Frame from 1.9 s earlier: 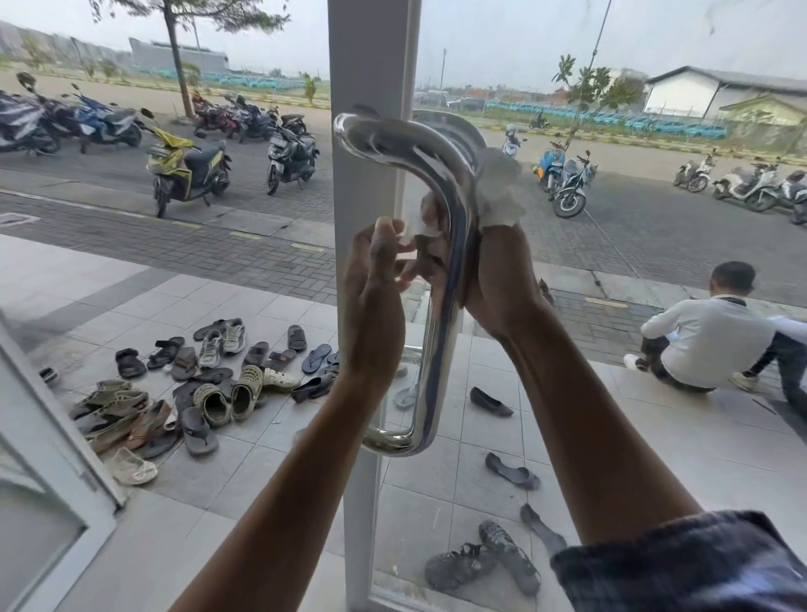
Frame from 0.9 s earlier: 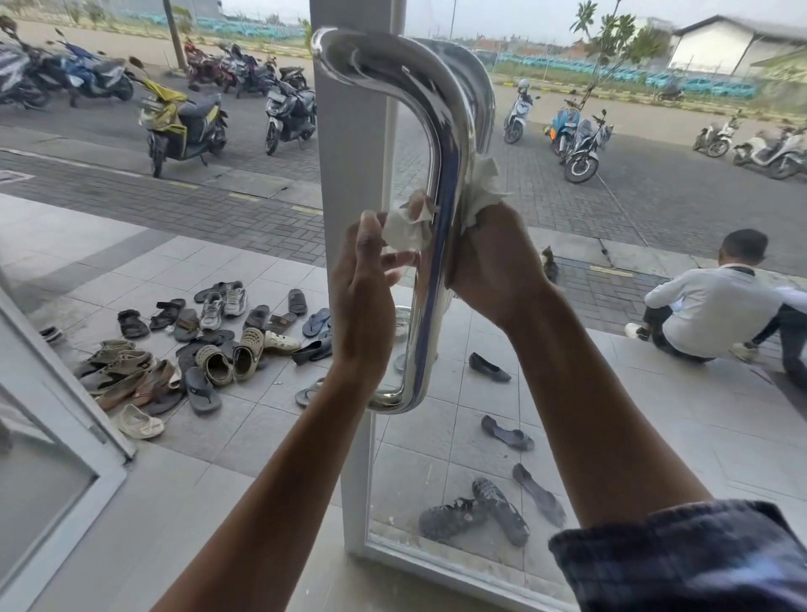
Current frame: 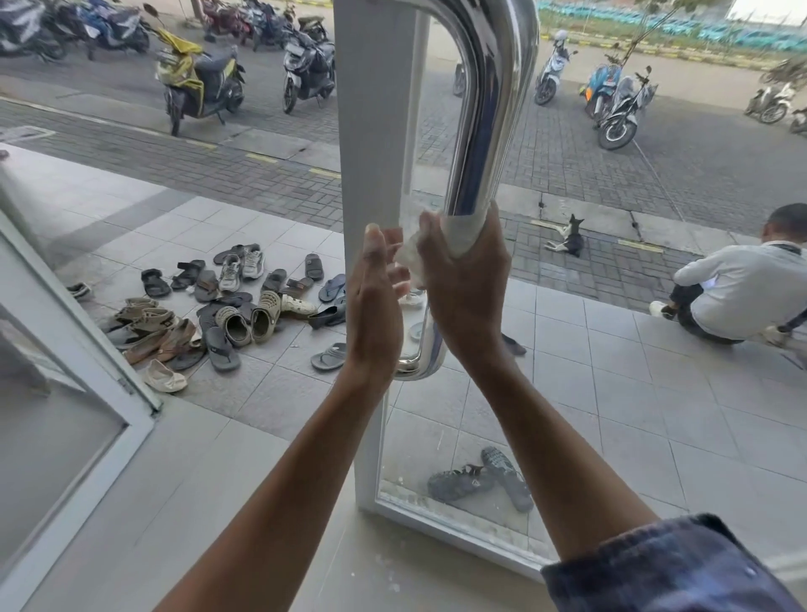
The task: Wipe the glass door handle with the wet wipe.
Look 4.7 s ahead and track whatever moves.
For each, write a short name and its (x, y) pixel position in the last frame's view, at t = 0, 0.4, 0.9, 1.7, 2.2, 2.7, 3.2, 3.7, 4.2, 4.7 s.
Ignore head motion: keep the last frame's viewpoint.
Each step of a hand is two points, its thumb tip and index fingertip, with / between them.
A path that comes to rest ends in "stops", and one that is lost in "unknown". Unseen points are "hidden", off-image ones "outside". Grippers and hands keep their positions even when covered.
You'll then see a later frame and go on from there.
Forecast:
white wet wipe: (444, 237) (407, 377) (439, 335) (411, 373) (428, 389) (433, 377) (375, 341) (371, 337) (368, 368) (384, 396)
glass door with chrome handle: (492, 246) (492, 246) (492, 246) (492, 246) (492, 246) (492, 246) (492, 246) (492, 246) (442, 320) (443, 314)
left hand: (370, 230)/(416, 229) (361, 274)/(400, 279) (341, 300)/(372, 303) (364, 329)/(380, 328) (409, 350)/(400, 321) (447, 367)/(420, 363) (354, 364)/(369, 314) (352, 306)/(378, 343) (380, 329)/(386, 347) (376, 335)/(416, 373)
right hand: (425, 213)/(446, 217) (406, 349)/(423, 350) (403, 302)/(433, 313) (437, 322)/(395, 356) (418, 336)/(386, 346) (460, 311)/(406, 327) (421, 321)/(390, 328) (428, 331)/(395, 341) (423, 348)/(400, 353) (404, 351)/(381, 367)

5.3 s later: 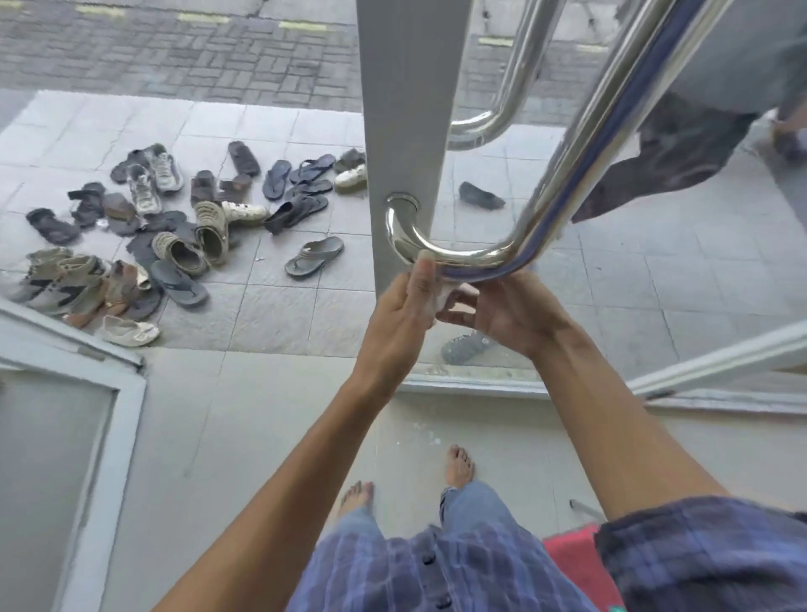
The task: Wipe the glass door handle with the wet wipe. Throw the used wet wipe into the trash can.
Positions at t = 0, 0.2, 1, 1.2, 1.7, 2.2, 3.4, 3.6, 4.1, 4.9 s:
white wet wipe: (441, 290) (419, 291) (431, 224) (423, 217) (540, 331) (613, 568) hidden hidden hidden hidden
glass door with chrome handle: (530, 202) (526, 212) (592, 379) stops
left hand: (429, 254)/(460, 274) (396, 249)/(424, 266) (367, 268)/(389, 264) (355, 272)/(374, 264) (436, 347)/(452, 338) (635, 588)/(589, 591) unknown
right hand: (458, 256)/(430, 258) (465, 273)/(443, 266) (392, 256)/(401, 221) (397, 248)/(398, 217) (501, 359)/(506, 342) (590, 566)/(621, 541) unknown

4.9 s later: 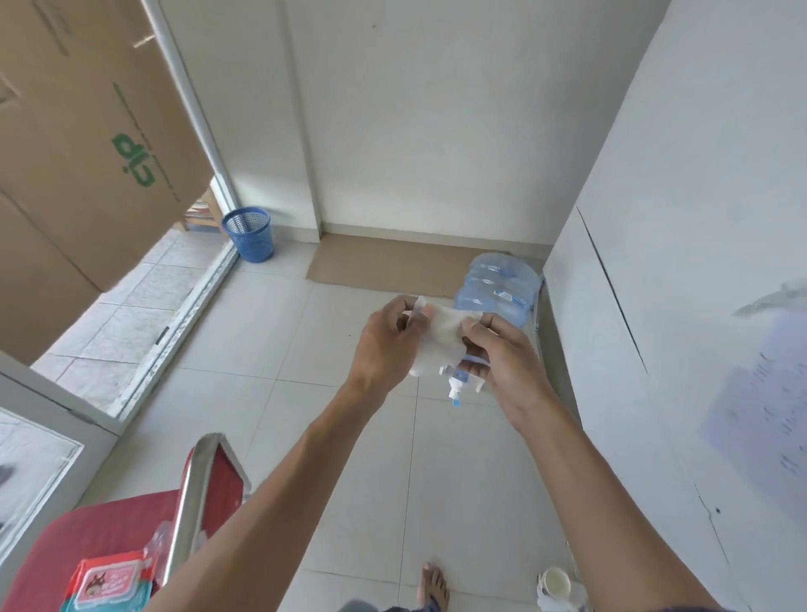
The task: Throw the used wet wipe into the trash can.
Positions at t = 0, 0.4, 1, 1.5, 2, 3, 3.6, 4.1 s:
white wet wipe: (439, 338) (411, 262) (329, 158) (297, 111) (259, 97) (214, 91) (226, 137) (243, 186)
left hand: (424, 303)/(431, 312) (403, 239)/(398, 255) (324, 129)/(323, 144) (291, 81)/(293, 98) (250, 86)/(251, 91) (208, 89)/(208, 87) (210, 133)/(214, 133) (222, 178)/(226, 182)
right hand: (463, 323)/(464, 336) (422, 231)/(423, 235) (339, 144)/(340, 146) (295, 104)/(298, 107) (258, 80)/(261, 94) (217, 90)/(219, 90) (230, 136)/(227, 136) (246, 185)/(244, 184)

